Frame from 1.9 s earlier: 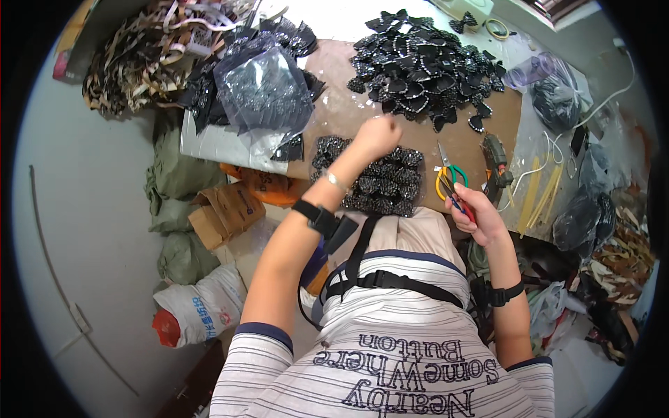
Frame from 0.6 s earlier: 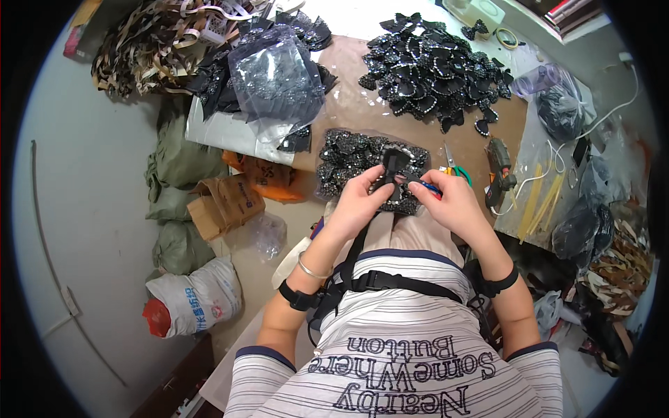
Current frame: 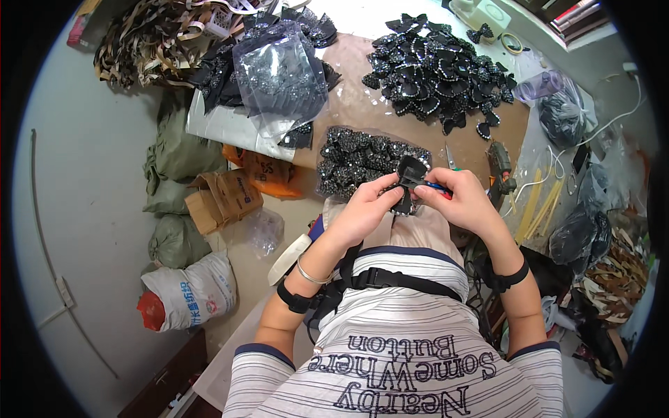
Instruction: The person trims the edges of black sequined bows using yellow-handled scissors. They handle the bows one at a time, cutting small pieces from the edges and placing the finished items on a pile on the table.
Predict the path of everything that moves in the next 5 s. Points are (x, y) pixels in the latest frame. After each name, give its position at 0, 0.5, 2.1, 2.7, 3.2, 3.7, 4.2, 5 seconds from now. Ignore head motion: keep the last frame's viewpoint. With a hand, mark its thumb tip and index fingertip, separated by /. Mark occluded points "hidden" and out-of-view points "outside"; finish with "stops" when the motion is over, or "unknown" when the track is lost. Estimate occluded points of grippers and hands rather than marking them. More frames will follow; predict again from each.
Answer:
red and blue thread snips: (435, 187) (430, 189) (450, 202) (445, 210) (468, 201) (465, 204) (451, 186) (444, 194)
black sequined bow: (408, 184) (410, 178) (429, 183) (428, 191) (447, 120) hidden hidden hidden
black sequined bow: hidden hidden hidden hidden hidden hidden (399, 166) (409, 181)
left hand: (401, 190)/(414, 183) (403, 188)/(414, 171) (415, 193)/(421, 173) (412, 193)/(424, 178) (437, 118)/(440, 111) (398, 169)/(386, 163) (390, 163)/(397, 153) (400, 179)/(415, 177)
right hand: (422, 191)/(428, 190) (430, 189)/(433, 200) (444, 185)/(443, 211) (441, 193)/(441, 219) (469, 185)/(459, 209) (471, 188)/(457, 207) (452, 166)/(435, 181) (438, 189)/(443, 186)

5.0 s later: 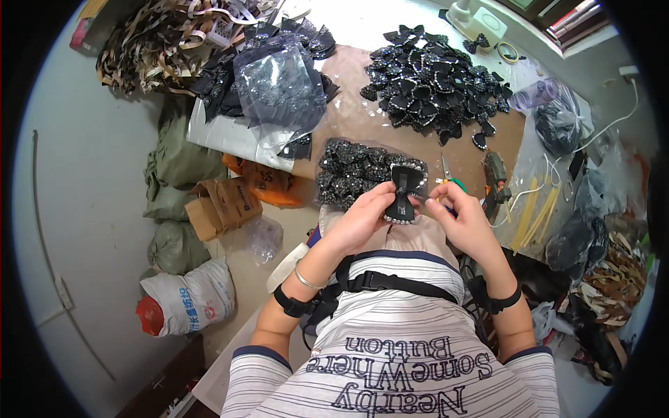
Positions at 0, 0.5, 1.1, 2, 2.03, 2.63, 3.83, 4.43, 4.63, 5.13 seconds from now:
red and blue thread snips: (437, 205) (442, 200) (445, 201) (436, 206) (435, 207) (429, 210) (434, 210) (455, 215) (458, 219) (470, 215)
black sequined bow: (403, 193) (410, 195) (412, 202) (401, 190) (399, 188) (410, 194) (419, 198) (441, 197) (445, 196) (448, 129)
left hand: (395, 191)/(410, 189) (400, 198)/(418, 194) (402, 196)/(423, 199) (391, 187)/(411, 191) (388, 185)/(409, 189) (399, 194)/(415, 189) (403, 197)/(413, 202) (431, 188)/(442, 193) (436, 187)/(443, 194) (444, 123)/(454, 134)
right hand: (431, 200)/(436, 197) (432, 208)/(445, 199) (429, 205)/(435, 205) (432, 198)/(435, 211) (432, 200)/(436, 213) (429, 203)/(440, 227) (430, 195)/(439, 221) (453, 197)/(454, 226) (457, 198)/(453, 226) (471, 195)/(461, 222)

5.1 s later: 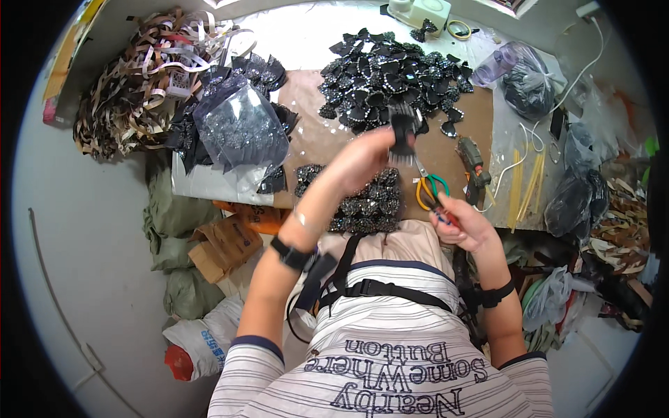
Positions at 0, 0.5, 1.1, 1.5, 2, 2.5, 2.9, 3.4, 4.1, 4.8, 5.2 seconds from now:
red and blue thread snips: (444, 214) (438, 207) (408, 206) (406, 209) (409, 211) (416, 209) (410, 211) (401, 221) (406, 225) stops
left hand: (395, 130)/(411, 136) (385, 182)/(371, 177) (369, 211)/(372, 191) (364, 214)/(378, 197) (371, 211)/(380, 196) (379, 217)/(395, 203) (379, 219)/(396, 207) (362, 215)/(376, 195) (360, 223)/(379, 200) (368, 225)/(383, 200) (368, 224)/(384, 201)
right hand: (441, 194)/(436, 223) (442, 190)/(431, 213) (396, 212)/(413, 208) (391, 218)/(400, 212) (395, 217)/(410, 212) (402, 218)/(412, 211) (395, 220)/(405, 219) (396, 216)/(404, 234) (397, 212)/(406, 237) (392, 208)/(400, 236) (394, 210)/(401, 235)

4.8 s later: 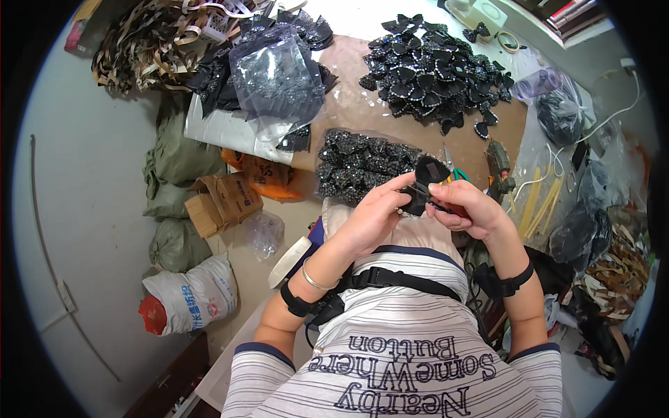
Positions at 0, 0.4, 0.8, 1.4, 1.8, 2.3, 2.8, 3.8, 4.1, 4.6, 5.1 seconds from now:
red and blue thread snips: (443, 207) (440, 206) (455, 199) (449, 187) (446, 181) (444, 178) (456, 167) (436, 150) (437, 155) (446, 184) (443, 180)
black sequined bow: (422, 185) (422, 185) (408, 76) hidden hidden hidden hidden hidden hidden hidden hidden
black sequined bow: hidden hidden hidden hidden hidden hidden (402, 163) (409, 179) stops
black sequined bow: hidden hidden hidden hidden hidden (440, 183) (455, 161) stops
left hand: (405, 196)/(422, 176) (404, 195)/(423, 177) (419, 80)/(406, 71) (375, 158)/(378, 150) (399, 189)/(397, 177) (417, 185)/(419, 178) (409, 156)/(415, 151) (401, 163)/(417, 168) (400, 163)/(419, 172) stops
right hand: (434, 183)/(434, 215) (433, 186)/(434, 215) (458, 181)/(450, 207) (430, 186)/(429, 198) (450, 156)/(442, 171) (432, 197)/(439, 189) (443, 172)/(438, 170) (419, 161)/(422, 163) (432, 164)/(432, 168) (435, 189)/(441, 186) (433, 185)/(439, 183)

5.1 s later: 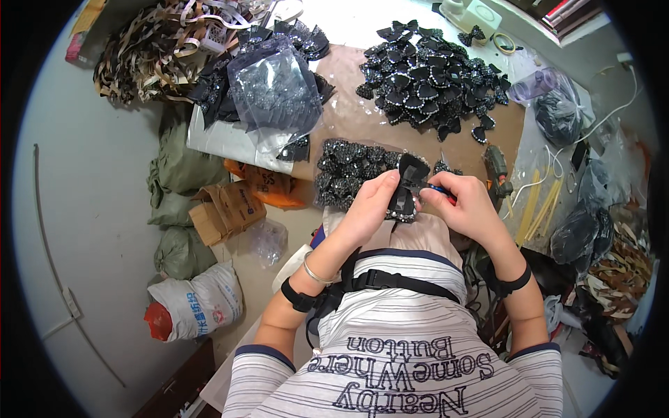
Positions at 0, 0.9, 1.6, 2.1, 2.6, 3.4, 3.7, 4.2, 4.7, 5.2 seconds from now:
red and blue thread snips: (436, 189) (429, 198) (437, 206) (435, 205) (434, 206) (479, 228) (479, 206) (454, 194) (448, 198) (448, 197)
black sequined bow: (407, 187) (401, 183) (412, 189) (411, 190) (411, 190) (434, 139) stops
black sequined bow: (445, 168) (445, 168) (445, 168) (445, 168) (445, 168) (454, 166) (454, 160) (429, 184) (419, 193) (420, 191)
left hand: (394, 172)/(416, 184) (386, 167)/(408, 178) (397, 174)/(417, 181) (395, 174)/(418, 180) (395, 175)/(413, 183) (444, 170)/(445, 162) (444, 167)/(450, 166) (418, 189)/(422, 175) (412, 194)/(423, 181) (411, 196)/(422, 185)
right hand: (426, 194)/(433, 191) (427, 192)/(429, 215) (430, 191)/(434, 217) (430, 189)/(432, 219) (425, 189)/(430, 217) (483, 213)/(469, 221) (475, 199)/(468, 202) (443, 194)/(456, 199) (435, 202)/(443, 199) (441, 194)/(442, 204)

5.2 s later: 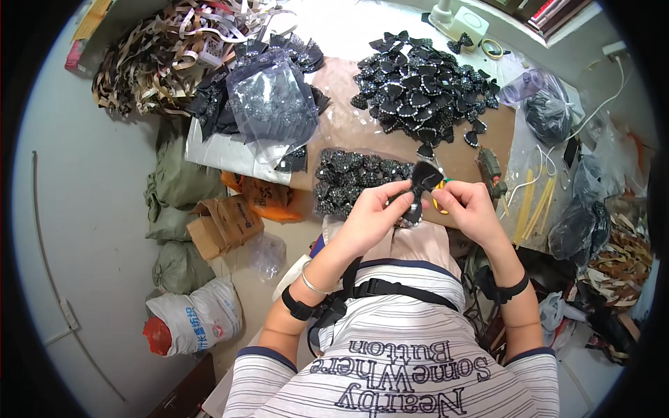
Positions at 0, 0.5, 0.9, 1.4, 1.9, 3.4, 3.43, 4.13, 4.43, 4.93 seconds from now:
red and blue thread snips: (444, 196) (440, 204) (444, 207) (445, 195) (471, 203) (445, 200) (445, 200) (446, 201) (445, 196) (455, 186)
black sequined bow: (418, 190) (415, 182) (420, 186) (429, 175) hidden hidden hidden hidden hidden hidden
black sequined bow: hidden hidden hidden hidden hidden (406, 183) (407, 183) (414, 192) (415, 184) (423, 171)
left hand: (409, 198)/(419, 186) (405, 198)/(407, 173) (408, 200)/(412, 179) (415, 187)/(423, 170) (398, 153)/(391, 155) (397, 187)/(401, 173) (397, 187)/(401, 172) (404, 198)/(404, 178) (405, 186)/(411, 171) (412, 173)/(422, 160)
right hand: (438, 194)/(439, 204) (437, 196)/(440, 219) (438, 189)/(440, 218) (442, 180)/(444, 208) (473, 186)/(461, 207) (430, 203)/(444, 204) (430, 202)/(445, 204) (432, 206)/(447, 206) (431, 199)/(445, 200) (438, 185)/(449, 184)

